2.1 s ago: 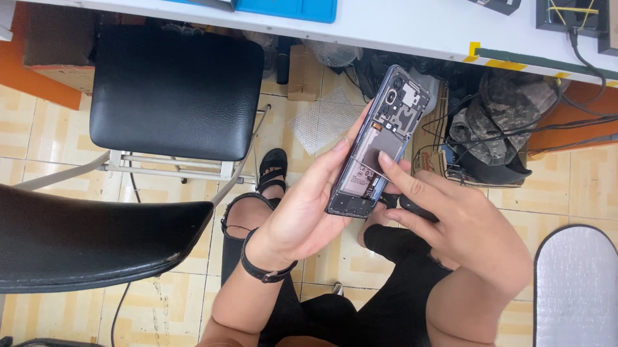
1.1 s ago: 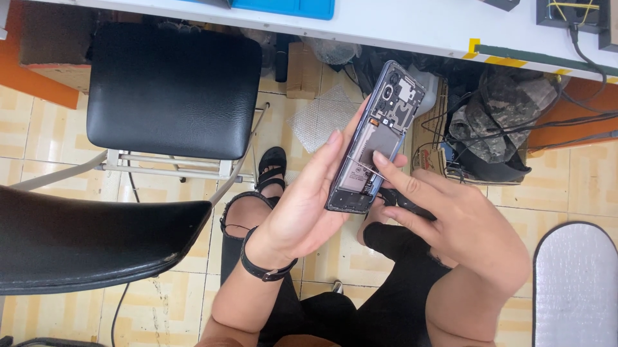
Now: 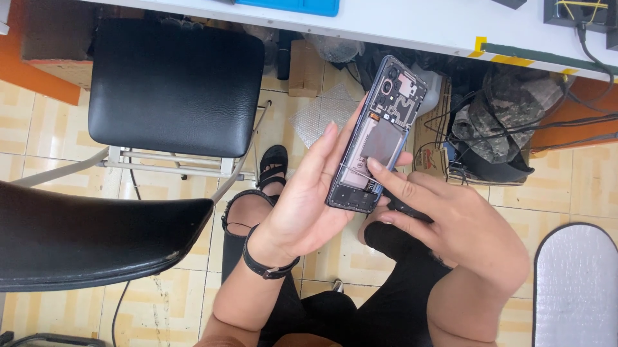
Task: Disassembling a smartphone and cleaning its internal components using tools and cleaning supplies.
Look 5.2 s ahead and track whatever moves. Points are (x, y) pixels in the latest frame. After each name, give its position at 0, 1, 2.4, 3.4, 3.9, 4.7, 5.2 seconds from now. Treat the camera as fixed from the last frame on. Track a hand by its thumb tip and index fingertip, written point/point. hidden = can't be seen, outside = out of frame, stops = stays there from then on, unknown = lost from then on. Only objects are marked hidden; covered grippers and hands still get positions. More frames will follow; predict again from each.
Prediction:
smartphone with back cover removed: (376, 135) (370, 131) (363, 125) stops
black rotary glue remover tool: (406, 206) (403, 212) (397, 223) stops
left hand: (334, 127)/(371, 97) (324, 121)/(367, 96) (314, 117)/(369, 99) (312, 116)/(378, 108) stops
right hand: (386, 223)/(370, 168) (380, 227)/(361, 174) (373, 235)/(351, 187) (375, 236)/(352, 189) (375, 236)/(351, 188) (374, 235)/(352, 189) (373, 231)/(351, 185)

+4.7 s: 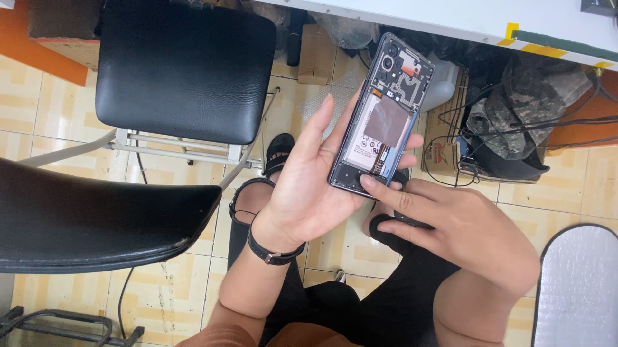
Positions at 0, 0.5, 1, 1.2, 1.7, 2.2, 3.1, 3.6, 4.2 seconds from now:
smartphone with back cover removed: (380, 116) (378, 113) (375, 112) (377, 111) (339, 81) (320, 81) (312, 80) stops
black rotary glue remover tool: (412, 219) (410, 216) (408, 215) (408, 214) (417, 213) (409, 210) (408, 210) (400, 211) (395, 211)
left hand: (331, 101)/(396, 95) (327, 100)/(396, 96) (322, 97)/(390, 92) (323, 98)/(388, 87) (292, 91)/(367, 68) (273, 99)/(342, 62) (267, 99)/(335, 58) stops
right hand: (386, 229)/(365, 181) (385, 225)/(364, 177) (381, 225)/(361, 178) (382, 226)/(364, 175) (391, 226)/(376, 174) (382, 217)/(368, 170) (380, 215)/(367, 169) (374, 217)/(359, 172) (369, 216)/(354, 172)

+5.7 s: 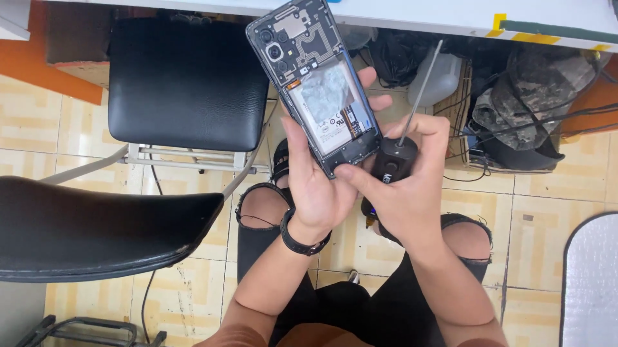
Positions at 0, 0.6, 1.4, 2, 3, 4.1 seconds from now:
smartphone with back cover removed: (315, 89) (318, 93) (336, 91) (341, 87) (294, 85) (294, 88)
black rotary glue remover tool: (390, 169) (400, 171) (423, 170) (440, 173) (427, 202) (415, 204)
left hand: (285, 118)/(353, 73) (286, 122)/(355, 75) (294, 118)/(380, 83) (293, 110)/(380, 79) (242, 112)/(339, 84) (246, 111)/(337, 80)
right hand: (344, 166)/(399, 135) (354, 164)/(408, 134) (375, 165)/(418, 137) (398, 165)/(426, 137) (399, 219)/(386, 159) (390, 222)/(373, 166)

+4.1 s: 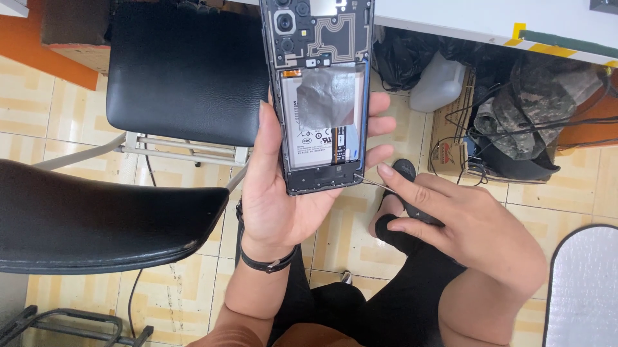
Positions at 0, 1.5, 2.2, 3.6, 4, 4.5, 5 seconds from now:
smartphone with back cover removed: (320, 89) (317, 87) (354, 96) outside stops
black rotary glue remover tool: (424, 212) (421, 213) (465, 171) (464, 212) (443, 298) (422, 319) (353, 38)
left hand: (264, 109)/(357, 83) (263, 109)/(350, 77) (378, 142)/(393, 86) (438, 213)/(443, 178) (385, 320)/(362, 328) outside (288, 318)/(283, 309)
right hand: (396, 228)/(383, 171) (389, 232)/(376, 173) (457, 137)/(446, 92) (438, 239)/(418, 213) outside/(398, 308) outside/(374, 343) (288, 44)/(344, 33)

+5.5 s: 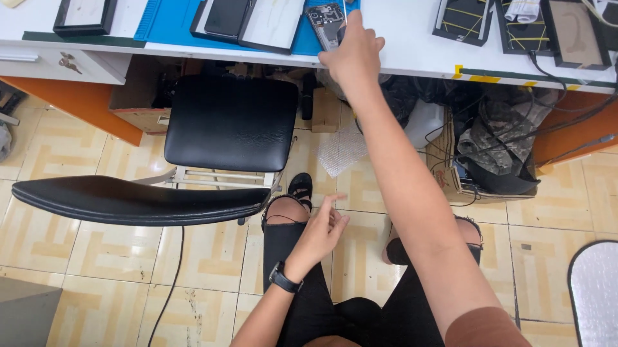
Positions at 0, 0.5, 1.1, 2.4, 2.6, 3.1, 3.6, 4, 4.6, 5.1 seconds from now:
smartphone with back cover removed: (333, 34) (396, 265) (407, 267) (401, 260) (401, 259) (399, 261) stops
black rotary glue remover tool: (348, 39) (449, 265) (465, 288) (466, 268) (464, 266) (455, 266) (451, 266) (446, 266) (437, 265) (422, 265)
left hand: (347, 219)/(346, 199) (365, 215)/(419, 263) (401, 250)/(422, 274) (399, 245)/(416, 271) (400, 242)/(418, 270) (392, 229)/(419, 268) (391, 228)/(417, 263) (388, 227)/(415, 267) (384, 225)/(411, 270) (380, 222)/(408, 268)
right hand: (323, 56)/(345, 31) (434, 289)/(437, 269) (451, 295)/(440, 262) (457, 281)/(434, 254) (458, 280)/(433, 254) (446, 284)/(423, 252) (442, 284)/(418, 251) (439, 284)/(415, 250) (433, 289)/(404, 252) (417, 288)/(388, 253)

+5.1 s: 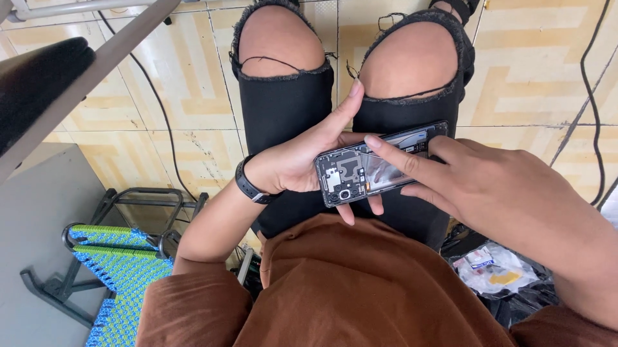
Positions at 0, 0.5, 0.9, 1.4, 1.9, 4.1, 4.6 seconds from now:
smartphone with back cover removed: (381, 165) (376, 168) (371, 169) (370, 170) (374, 171) (298, 208) (318, 261)
black rotary glue remover tool: (436, 162) (407, 170) (396, 169) (394, 170) (395, 172) hidden hidden
left hand: (356, 88)/(409, 164) (346, 90)/(404, 171) (341, 91)/(399, 172) (345, 90)/(404, 172) (348, 94)/(399, 180) (280, 151)/(351, 208) (316, 236)/(377, 257)
right hand: (418, 194)/(373, 144) (392, 198)/(350, 147) (417, 186)/(347, 151) (416, 188)/(349, 155) (415, 186)/(344, 161) unknown

